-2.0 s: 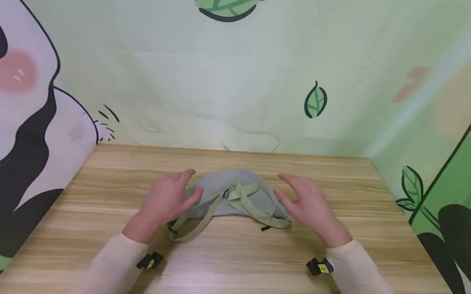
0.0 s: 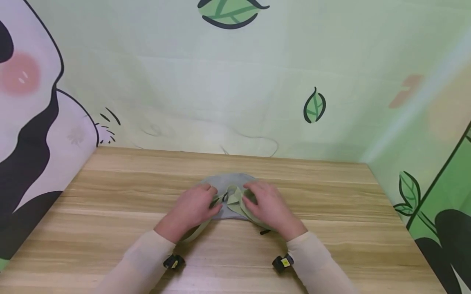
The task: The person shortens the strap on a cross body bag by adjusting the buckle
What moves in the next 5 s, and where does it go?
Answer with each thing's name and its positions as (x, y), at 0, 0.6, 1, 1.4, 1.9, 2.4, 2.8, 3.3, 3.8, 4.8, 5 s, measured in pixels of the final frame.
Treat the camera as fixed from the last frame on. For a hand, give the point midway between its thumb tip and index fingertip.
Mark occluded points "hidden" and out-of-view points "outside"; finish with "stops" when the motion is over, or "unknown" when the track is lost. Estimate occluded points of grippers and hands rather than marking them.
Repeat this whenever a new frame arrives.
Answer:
left hand: (217, 198) (215, 199) (214, 200) (216, 199) (220, 199) (222, 193) (227, 195) (228, 198) (225, 194) (226, 199) (227, 200)
right hand: (240, 189) (237, 192) (239, 192) (239, 190) (234, 188) (234, 188) (232, 190) (232, 191) (234, 188) (228, 199) (227, 199)

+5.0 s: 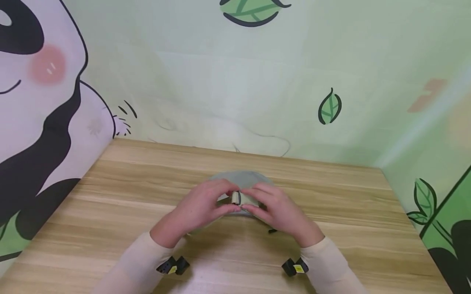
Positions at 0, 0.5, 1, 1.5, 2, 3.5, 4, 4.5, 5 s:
right hand: (238, 197) (238, 195) (244, 195) (246, 195) (244, 191) (243, 188) (241, 190) (237, 195) (241, 195)

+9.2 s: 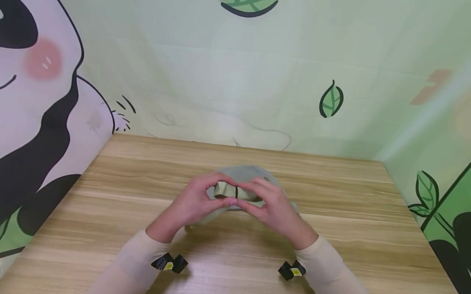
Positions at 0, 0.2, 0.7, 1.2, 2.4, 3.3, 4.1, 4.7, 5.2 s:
left hand: (235, 192) (231, 189) (229, 189) (231, 193) (233, 203) (213, 198) (202, 199) (193, 199) (191, 198)
right hand: (235, 191) (240, 191) (241, 191) (237, 193) (236, 197) (246, 197) (246, 200) (250, 199) (250, 197)

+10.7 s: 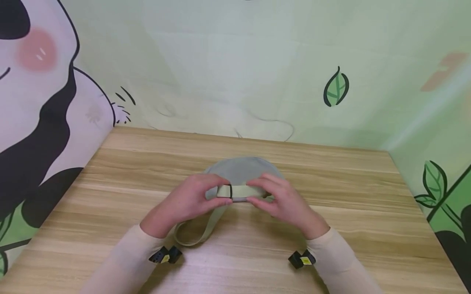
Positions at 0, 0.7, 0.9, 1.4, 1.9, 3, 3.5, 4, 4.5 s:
right hand: (243, 189) (236, 191) (242, 190) (241, 191) (235, 194) (235, 195) (238, 193) (240, 193) (243, 195)

